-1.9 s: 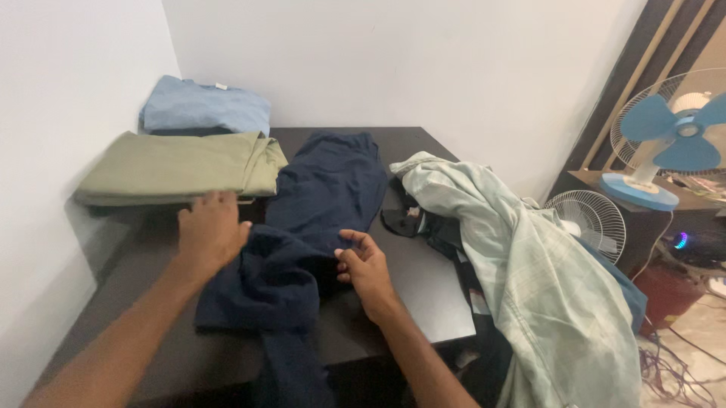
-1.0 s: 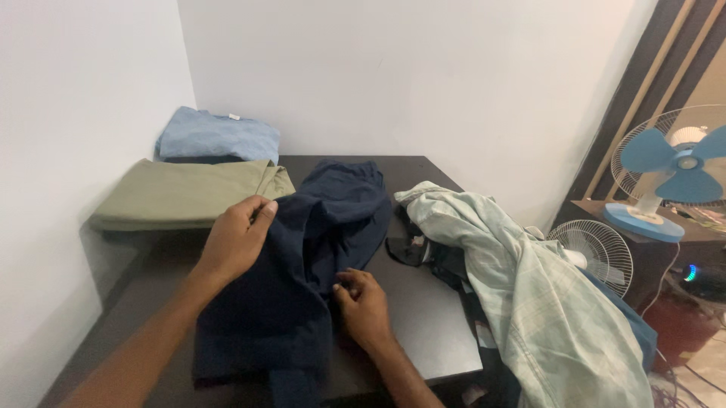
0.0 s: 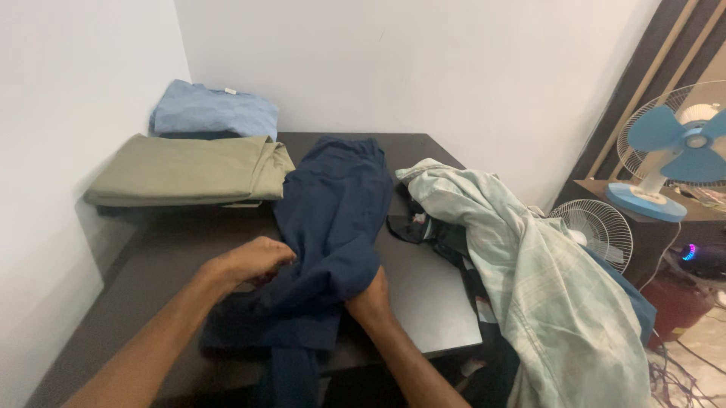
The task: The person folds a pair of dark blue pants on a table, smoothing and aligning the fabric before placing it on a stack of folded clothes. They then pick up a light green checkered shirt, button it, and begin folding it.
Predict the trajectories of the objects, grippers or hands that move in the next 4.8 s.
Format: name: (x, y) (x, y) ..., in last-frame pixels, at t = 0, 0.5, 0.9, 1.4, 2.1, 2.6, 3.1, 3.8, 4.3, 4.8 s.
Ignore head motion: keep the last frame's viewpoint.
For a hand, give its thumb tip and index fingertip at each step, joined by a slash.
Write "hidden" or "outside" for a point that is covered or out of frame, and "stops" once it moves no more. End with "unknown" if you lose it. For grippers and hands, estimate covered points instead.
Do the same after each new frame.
dark blue pants: (320, 247) (325, 250) (325, 251) (325, 252) (318, 258) (313, 261) (319, 267) (314, 268) (311, 270) (315, 266)
left hand: (293, 256)/(287, 268) (285, 270)/(291, 272) (303, 255)/(305, 262) (296, 268)/(306, 269) (263, 277)/(271, 275) (290, 274)/(295, 277) (282, 293)/(286, 303) (265, 282)/(254, 274) (265, 249)/(264, 274) (248, 294)/(254, 305)
right hand: (336, 265)/(346, 254) (336, 260)/(342, 252) (327, 267)/(332, 259) (324, 277)/(328, 268) (327, 281)/(338, 265) (343, 344)/(364, 281) (346, 324)/(361, 309) (322, 371)/(309, 334) (320, 347)/(309, 329) (297, 349)/(311, 291)

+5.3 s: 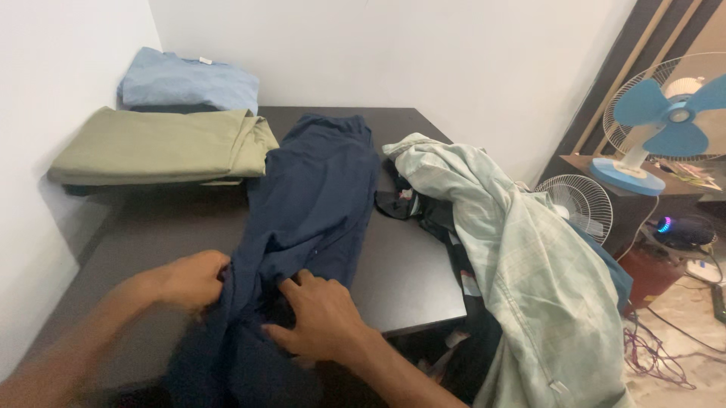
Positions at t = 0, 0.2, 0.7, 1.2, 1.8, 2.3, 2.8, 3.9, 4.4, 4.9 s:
left hand: (217, 287)/(227, 297) (233, 251)/(237, 263) (250, 249)/(233, 267) (232, 217)/(252, 231) (222, 283)/(231, 286) (253, 293)/(253, 287) (239, 270)/(234, 264) (240, 319)/(243, 315) (235, 312)/(219, 286) (225, 303)/(235, 287)
right hand: (267, 334)/(287, 292) (283, 341)/(283, 276) (294, 344)/(299, 283) (266, 343)/(268, 325) (265, 298)/(263, 279) (281, 250)/(288, 231) (287, 271)/(290, 273) (302, 276)/(302, 263) (288, 258)/(290, 255) (292, 256)/(291, 262)

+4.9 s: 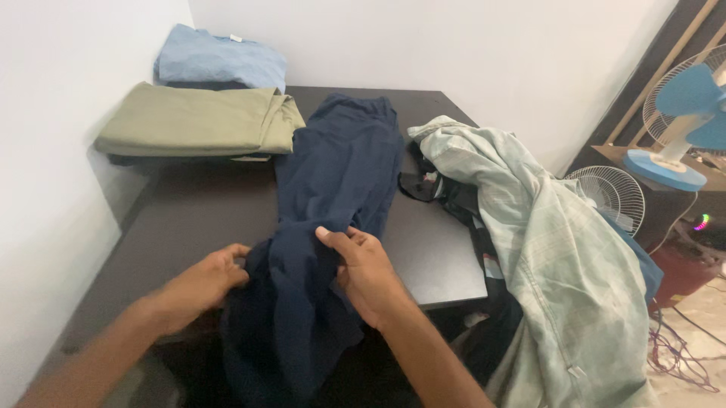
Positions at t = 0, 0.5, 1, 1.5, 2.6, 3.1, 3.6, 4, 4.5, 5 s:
dark blue pants: (326, 221) (329, 225) (326, 235) (322, 233) (289, 218) (308, 221) (314, 220) stops
left hand: (253, 272)/(261, 259) (274, 270)/(267, 313) (271, 273)/(266, 285) (281, 273)/(248, 256) (227, 226)/(224, 240) (256, 227)/(234, 195) (309, 266)/(292, 223) (317, 235)/(302, 201) (318, 242)/(306, 211) (323, 257)/(309, 215)
right hand: (320, 230)/(317, 237) (303, 263)/(307, 256) (326, 289)/(337, 289) (352, 279)/(368, 268) (317, 241)/(325, 215) (356, 204)/(371, 206) (317, 249)/(345, 200) (322, 222)/(344, 193) (330, 227)/(346, 194) (330, 218)/(345, 193)

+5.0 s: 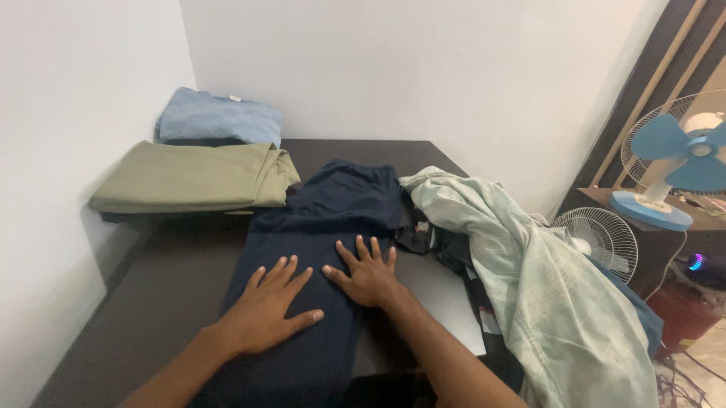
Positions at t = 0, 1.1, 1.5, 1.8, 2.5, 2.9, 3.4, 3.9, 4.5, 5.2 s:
dark blue pants: (311, 272) (317, 263) (322, 265) (318, 266) (331, 264) (331, 266) (337, 250) (329, 279) (346, 279) (340, 272)
left hand: (319, 313)/(305, 268) (312, 278)/(309, 249) (319, 307)/(315, 268) (310, 291)/(307, 259) outside/(343, 325) (307, 374)/(321, 354) (314, 281)/(322, 286) (301, 247)/(324, 287) (309, 317)/(308, 313) (306, 294)/(292, 263)
right hand: (326, 270)/(340, 243) (321, 271)/(337, 247) (333, 269)/(345, 242) (310, 291)/(320, 264) (335, 256)/(341, 241) (344, 254)/(344, 241) (378, 266)/(345, 280) (342, 377)/(326, 317) (391, 296)/(388, 253) (385, 226)/(396, 198)

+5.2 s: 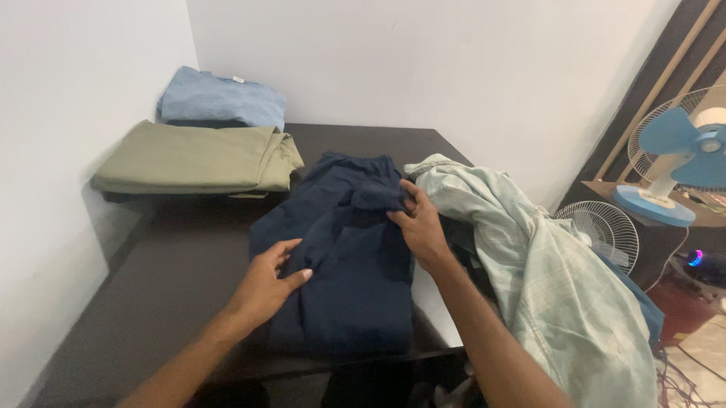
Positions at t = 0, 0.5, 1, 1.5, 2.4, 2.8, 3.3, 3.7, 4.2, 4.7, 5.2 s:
dark blue pants: (343, 255) (340, 250) (342, 251) (349, 241) (350, 242) (348, 241) (344, 237) (347, 244) (347, 244) (347, 247) (351, 241)
left hand: (308, 275)/(295, 244) (296, 265)/(289, 248) (290, 257)/(285, 249) (299, 309)/(280, 316) (277, 279)/(278, 279) (285, 288)/(272, 278) (256, 274)/(245, 266) (303, 329)/(276, 287) (275, 312)/(269, 285) (279, 315)/(269, 278) (286, 319)/(281, 278)
right hand: (389, 211)/(401, 183) (408, 210)/(420, 186) (329, 262)/(349, 228) (347, 258)/(362, 232) (350, 337)/(364, 288) (358, 324)/(371, 294) (328, 297)/(348, 261) (349, 301)/(361, 270) (362, 302)/(364, 270) (332, 341)/(342, 285) (361, 336)/(339, 295)

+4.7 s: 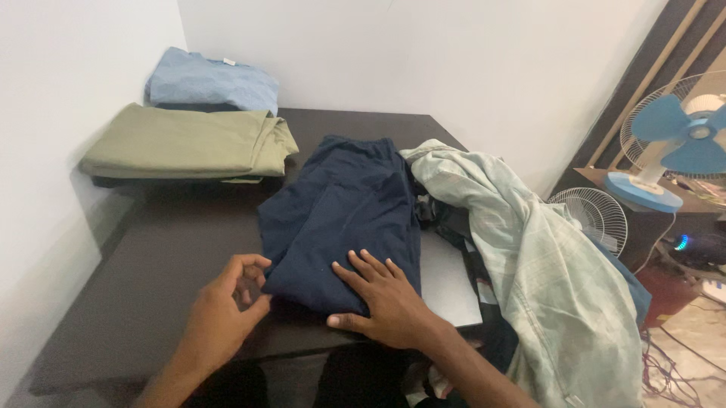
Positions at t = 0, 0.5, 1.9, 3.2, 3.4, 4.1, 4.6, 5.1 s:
dark blue pants: (344, 229) (348, 224) (258, 276) (239, 261) (244, 261) (315, 246) (289, 259) (263, 271)
left hand: (277, 297)/(265, 261) (284, 300)/(278, 261) (251, 281)/(231, 273) (317, 282)/(285, 243) (328, 283)/(294, 241) (387, 300)/(362, 262) (230, 197)/(259, 213) (234, 248)/(213, 239)
right hand: (330, 322)/(339, 267) (358, 317)/(336, 277) (283, 297)/(307, 258) (407, 233)/(433, 233) (410, 220)/(413, 224) (445, 151)/(448, 148) (331, 186)/(344, 156) (280, 248)/(285, 226)

